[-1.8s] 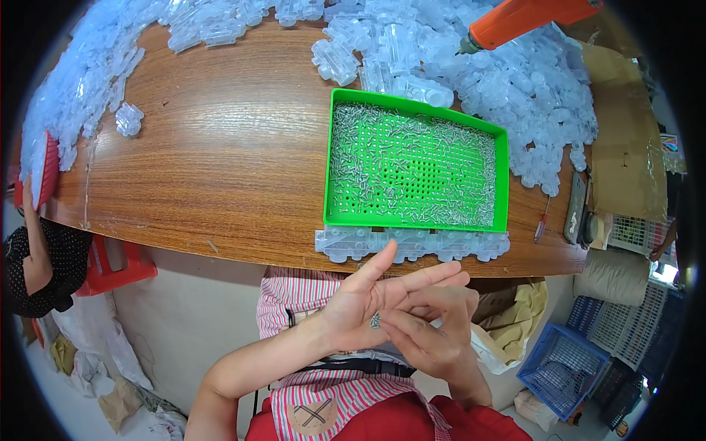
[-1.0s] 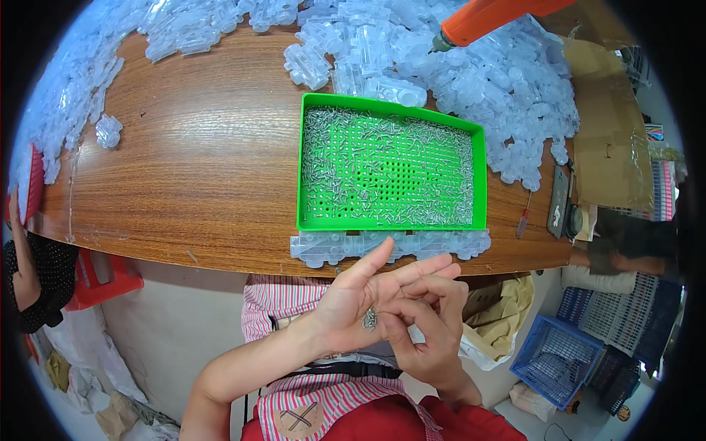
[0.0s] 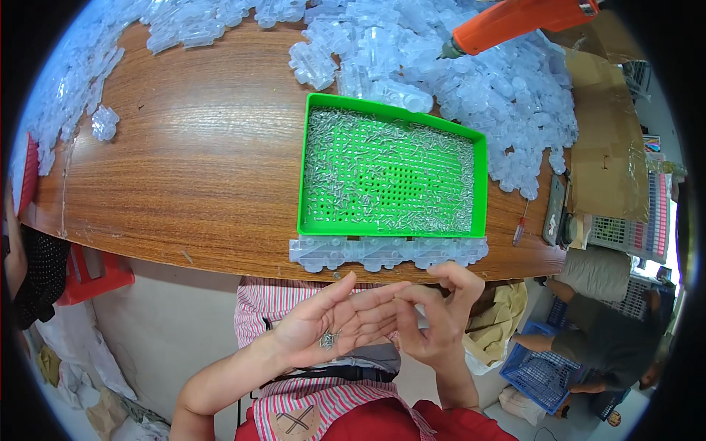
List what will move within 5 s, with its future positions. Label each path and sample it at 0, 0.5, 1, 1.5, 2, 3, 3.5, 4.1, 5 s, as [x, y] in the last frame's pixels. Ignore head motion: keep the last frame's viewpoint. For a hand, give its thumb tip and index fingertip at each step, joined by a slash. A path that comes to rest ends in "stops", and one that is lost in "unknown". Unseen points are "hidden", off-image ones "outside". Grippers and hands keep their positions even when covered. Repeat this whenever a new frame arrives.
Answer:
handful of small silver screws: [328, 340] [298, 339] [298, 340] [297, 341] [326, 335] [305, 333] [294, 332] [311, 330] [312, 333]
left hand: [348, 271]/[402, 291] [308, 271]/[365, 277] unknown
right hand: [400, 302]/[405, 293] [374, 262]/[377, 255] [373, 262]/[376, 256] [392, 268]/[398, 253] [354, 333]/[344, 317] [364, 264]/[365, 253] [340, 333]/[326, 320] [324, 333]/[315, 319] [358, 304]/[360, 295]

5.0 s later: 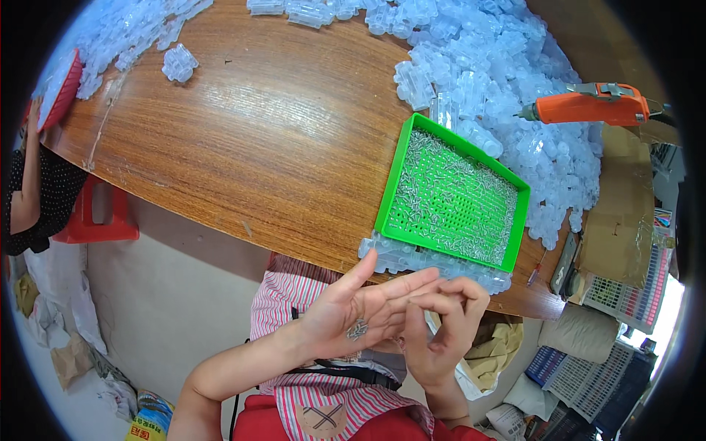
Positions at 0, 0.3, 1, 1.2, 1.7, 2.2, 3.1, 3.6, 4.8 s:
handful of small silver screws: [356, 330] [315, 332] hidden hidden hidden [329, 329] [354, 315] [357, 326] [359, 320]
left hand: [369, 247]/[431, 279] [332, 265]/[392, 288] unknown
right hand: [406, 309]/[413, 300] [400, 281]/[405, 273] [396, 280]/[398, 272] [398, 281]/[398, 272] [401, 281]/[396, 275] [383, 335]/[380, 330] [363, 313]/[363, 302] [391, 298]/[398, 291] [384, 315]/[386, 304]

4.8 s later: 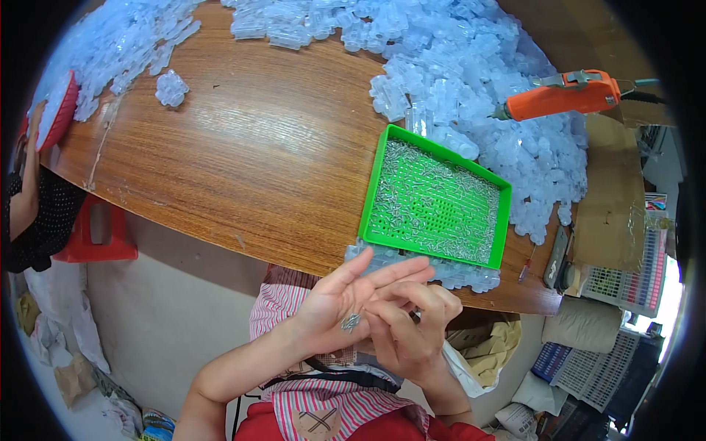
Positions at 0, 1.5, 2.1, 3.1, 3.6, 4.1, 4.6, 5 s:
handful of small silver screws: [351, 322] [310, 333] hidden hidden hidden hidden hidden hidden
left hand: [365, 248]/[421, 266] [327, 274]/[371, 283] unknown
right hand: [375, 316]/[375, 305] [371, 273]/[370, 264] [377, 279]/[372, 262] outside outside outside [589, 313]/[632, 296] [550, 85]/[546, 70]

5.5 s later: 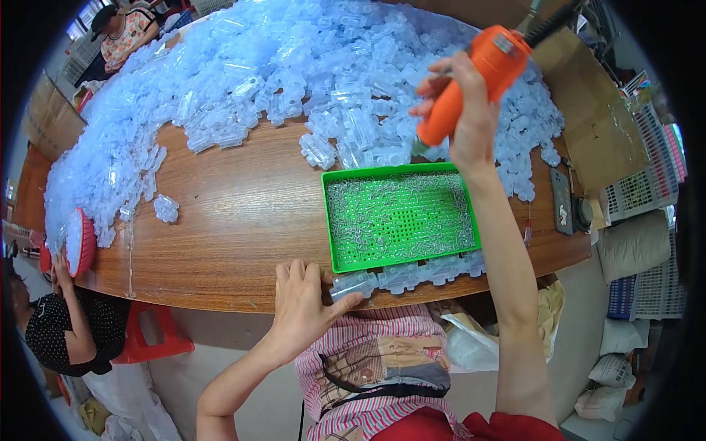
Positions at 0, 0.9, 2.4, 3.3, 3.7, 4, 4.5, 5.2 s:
orange electric screwdriver: [472, 88] [458, 300] [444, 313] [425, 335] [472, 312] [459, 308] [442, 310] [421, 324]
clear plastic part: [353, 286] [367, 325] [377, 319] [378, 318] [371, 323] [380, 319] [379, 313] [378, 311]
left hand: [352, 298]/[317, 278] [376, 335]/[375, 321] [380, 322]/[381, 324] [382, 324]/[378, 319] [367, 328]/[377, 316] [380, 328]/[374, 316] [385, 322]/[377, 312] [386, 323]/[378, 313]
right hand: [455, 59]/[429, 68] [488, 347]/[406, 277] [483, 359]/[405, 294] [409, 395]/[374, 312] [521, 363]/[436, 287] [495, 358]/[413, 291] [469, 363]/[391, 293] [414, 385]/[374, 304]

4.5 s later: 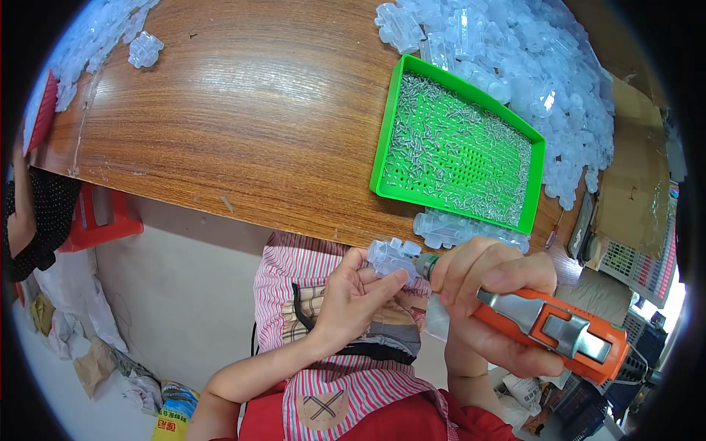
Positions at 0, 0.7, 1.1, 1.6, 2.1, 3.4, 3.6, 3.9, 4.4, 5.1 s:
orange electric screwdriver: [541, 325] [517, 338] [572, 335] [541, 331] [524, 340] [613, 309] [613, 311] [612, 311] [592, 333] [551, 326]
clear plastic part: [394, 260] [394, 258] [373, 273] [381, 267] [387, 268] [250, 86] stops
clear plastic part: [439, 228] [439, 228] [439, 228] [439, 228] [439, 228] [439, 228] [433, 225] [431, 239] [385, 293] [384, 268]
left hand: [398, 275]/[387, 257] [400, 277]/[389, 259] [379, 283]/[370, 261] [391, 278]/[371, 267] [398, 279]/[373, 270] [427, 264]/[447, 239] [424, 252]/[439, 228] [408, 260]/[425, 237] [399, 310]/[387, 258] [409, 276]/[398, 275]
right hand: [548, 398]/[494, 279] [493, 417]/[459, 283] [595, 399]/[556, 291] [546, 406]/[505, 286] [507, 424]/[475, 295] [626, 353]/[599, 254] [621, 355]/[593, 255] [621, 349]/[583, 252] [585, 363]/[560, 288] [553, 393]/[493, 280]

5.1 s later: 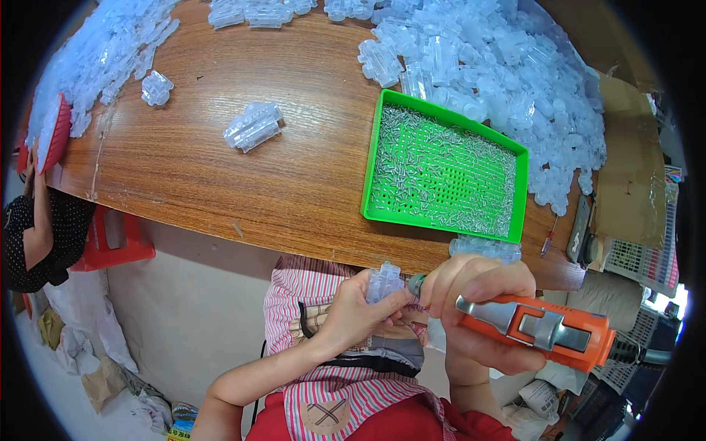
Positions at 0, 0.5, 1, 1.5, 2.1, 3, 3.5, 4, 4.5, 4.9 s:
orange electric screwdriver: [527, 323] [504, 336] [485, 357] [565, 331] [514, 322] [548, 333] [531, 327] [513, 334] [493, 345] [590, 264]
clear plastic part: [384, 284] [385, 282] [392, 281] [384, 287] [389, 279] [389, 278] [378, 280] [383, 282] [387, 283] [371, 274]
left hand: [407, 291]/[397, 291] [404, 288]/[395, 286] [407, 288]/[398, 286] [382, 287]/[387, 272] [394, 286]/[386, 272] [393, 288]/[381, 274] [385, 287]/[379, 277] [391, 289]/[379, 279] [396, 292]/[380, 279] [377, 281]/[362, 263]
right hand: [536, 387]/[470, 285] [478, 389]/[447, 297] [458, 420]/[429, 312] [577, 398]/[533, 289] [456, 330]/[461, 283] [567, 398]/[507, 288] [538, 398]/[484, 287] [507, 396]/[467, 289] [471, 416]/[440, 300] [599, 293]/[547, 189]

